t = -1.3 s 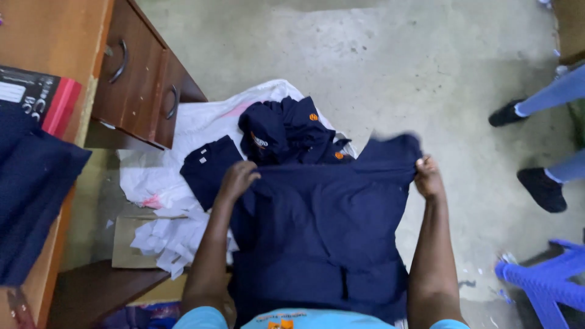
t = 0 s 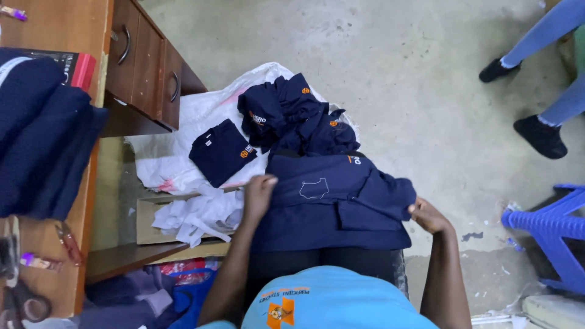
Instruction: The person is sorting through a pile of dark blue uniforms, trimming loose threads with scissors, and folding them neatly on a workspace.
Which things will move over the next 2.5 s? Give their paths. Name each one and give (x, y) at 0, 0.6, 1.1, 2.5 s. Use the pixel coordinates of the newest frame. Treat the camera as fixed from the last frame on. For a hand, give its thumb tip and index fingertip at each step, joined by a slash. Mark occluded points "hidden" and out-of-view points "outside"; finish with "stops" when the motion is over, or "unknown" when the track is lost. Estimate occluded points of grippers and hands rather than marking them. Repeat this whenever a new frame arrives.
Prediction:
navy uniform shirt with logo: (331, 203) (329, 202) (332, 202) (344, 197)
loose white thread: (314, 189) (314, 189) (301, 186) hidden
left hand: (274, 180)/(272, 182) (250, 181)/(249, 178) (276, 178)/(276, 178) (367, 206)/(372, 202)
right hand: (405, 205)/(396, 198) (401, 204)/(400, 191) (409, 212)/(412, 211) (427, 194)/(428, 198)

